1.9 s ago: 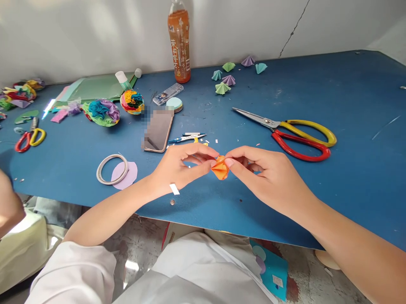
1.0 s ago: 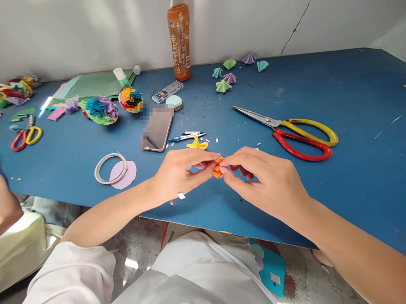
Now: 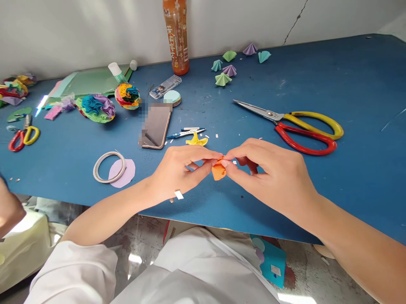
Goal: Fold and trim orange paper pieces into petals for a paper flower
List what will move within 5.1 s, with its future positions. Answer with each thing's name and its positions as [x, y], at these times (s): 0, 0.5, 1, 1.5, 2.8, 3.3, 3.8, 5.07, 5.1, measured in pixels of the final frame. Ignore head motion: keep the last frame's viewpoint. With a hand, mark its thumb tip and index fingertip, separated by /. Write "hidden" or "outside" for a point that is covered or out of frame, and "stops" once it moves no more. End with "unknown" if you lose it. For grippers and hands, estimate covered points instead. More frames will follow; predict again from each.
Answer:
orange folded paper piece: [219, 169] [219, 172] [219, 172] [221, 168] [224, 153] [224, 150] [224, 156] [213, 158] [214, 158]
small strip of white tape: [179, 195] [179, 194] [180, 195] [181, 192] [172, 194] [174, 193] [171, 189] [176, 185] [175, 185]
left hand: [215, 162]/[224, 161] [218, 165]/[223, 162] [220, 167]/[223, 164] [221, 165]/[225, 163] [219, 172]/[212, 155] [214, 160]/[218, 155] [221, 162]/[227, 163] [214, 157]/[216, 157] [214, 157]/[217, 157]
right hand: [227, 158]/[228, 163] [226, 159]/[227, 164] [227, 161]/[222, 167] [229, 159]/[225, 167] [228, 162]/[220, 145] [226, 161]/[233, 139] [228, 159]/[224, 160] [283, 137]/[295, 131] [283, 135]/[295, 130]

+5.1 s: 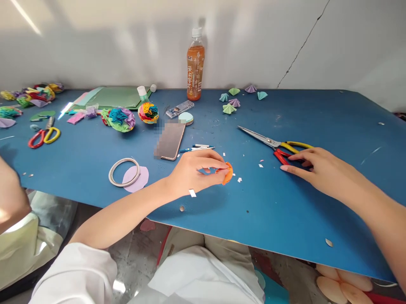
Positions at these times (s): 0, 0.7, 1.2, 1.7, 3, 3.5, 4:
orange folded paper piece: [228, 173] [216, 155] [215, 159] [218, 163] [218, 168] [218, 168] [216, 164]
large scissors with red and yellow handles: [283, 148] [311, 139] [269, 173] [264, 177] [264, 183] stops
small strip of white tape: [192, 193] [183, 161] [189, 166] [193, 172] [195, 178] [197, 182] [197, 181]
left hand: [229, 173]/[230, 173] [213, 148]/[215, 148] [214, 153]/[215, 155] [219, 159]/[220, 162] [217, 160]/[219, 165] [218, 160]/[219, 164] [213, 156]/[217, 162]
right hand: [281, 161]/[291, 158] [297, 150]/[316, 141] [260, 171]/[286, 174] [265, 173]/[283, 173] [262, 178]/[288, 189] unknown

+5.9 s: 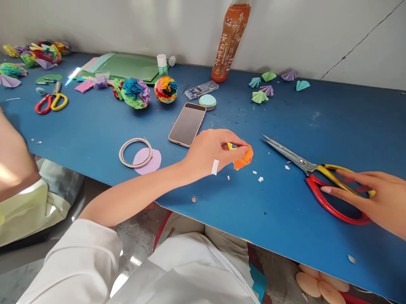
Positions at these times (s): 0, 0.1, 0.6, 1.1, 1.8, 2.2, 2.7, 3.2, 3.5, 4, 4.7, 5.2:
orange folded paper piece: [243, 157] [243, 159] [245, 156] [264, 185] [265, 201] [267, 203] [276, 203] [280, 223] [267, 220] [262, 221] [264, 213] [265, 208]
small strip of white tape: [215, 167] [216, 170] [218, 170] [268, 164] [270, 181] [271, 183] [280, 175] [290, 196] [276, 206] [262, 209] [260, 201] [273, 196]
left hand: [245, 147]/[248, 152] [244, 148]/[246, 153] [245, 151]/[245, 157] [267, 187]/[267, 183] [267, 200]/[265, 203] [268, 201]/[270, 205] [279, 200]/[280, 200] [285, 220]/[278, 219] [272, 222]/[262, 222] [266, 220]/[253, 217] [265, 205]/[253, 208] [270, 207]/[250, 209]

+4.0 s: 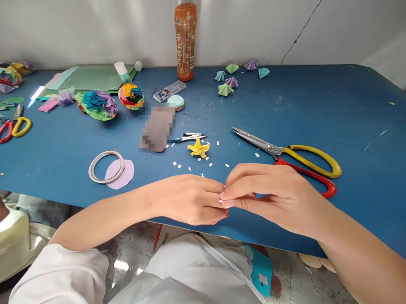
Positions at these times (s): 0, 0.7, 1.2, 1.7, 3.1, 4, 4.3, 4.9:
orange folded paper piece: [226, 213] [226, 205] [227, 200] [225, 206] [230, 193] [234, 196] [234, 199] [228, 173]
small strip of white tape: [222, 202] [219, 194] [229, 187] [232, 180] [224, 179] [231, 193] [231, 196] [224, 161]
left hand: [228, 212]/[219, 210] [224, 197]/[219, 202] [228, 198]/[215, 203] [231, 202]/[229, 203] [227, 197]/[223, 204] [228, 203]/[228, 211] [225, 204]/[232, 211] [233, 184]/[225, 187]
right hand: [227, 198]/[224, 202] [224, 190]/[222, 198] [236, 187]/[236, 193] [245, 185]/[242, 191] [239, 176]/[236, 185] [236, 186]/[243, 189] [232, 185]/[230, 174] [233, 173]/[233, 165]

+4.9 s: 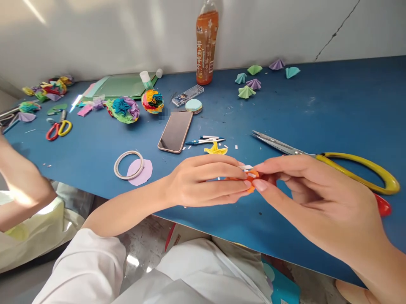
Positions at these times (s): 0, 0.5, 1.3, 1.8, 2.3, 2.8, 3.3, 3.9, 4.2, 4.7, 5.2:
orange folded paper piece: [251, 180] [247, 178] [243, 186] [243, 187] [243, 189] [248, 186] [247, 188] [246, 191] [246, 191] [246, 190] [245, 188]
small strip of white tape: [246, 167] [240, 157] [239, 158] [241, 158] [238, 157] [236, 152] [241, 162] [241, 162] [241, 162] [240, 159] [239, 158]
left hand: [256, 191]/[246, 193] [252, 184]/[247, 179] [246, 182]/[241, 179] [247, 181]/[243, 179] [251, 185]/[242, 178] [246, 176]/[240, 173] [245, 182]/[242, 179] [245, 182]/[244, 180] [245, 183]/[242, 179] [246, 179]/[241, 178] [246, 179]/[241, 178]
right hand: [256, 180]/[257, 171] [254, 180]/[260, 171] [257, 178]/[248, 184] [260, 178]/[250, 189] [260, 182]/[260, 195] [258, 177]/[265, 185] [257, 177]/[263, 182] [254, 179]/[258, 187] [257, 179]/[257, 187] [260, 177]/[261, 188] [254, 181]/[254, 191]

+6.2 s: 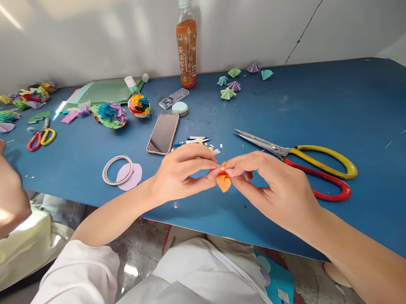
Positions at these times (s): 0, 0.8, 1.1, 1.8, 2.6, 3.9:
small strip of white tape: [216, 152] [216, 153] [215, 154] [207, 143] [216, 152] [217, 152]
left hand: [222, 171]/[218, 171] [224, 174]/[220, 171] [222, 172]/[220, 172] [212, 158]/[213, 159] [220, 169]/[223, 170] [223, 174]/[222, 175]
right hand: [231, 171]/[234, 179] [230, 174]/[229, 178] [228, 174]/[227, 182] [235, 163]/[236, 167] [231, 163]/[227, 165] [227, 167]/[226, 168]

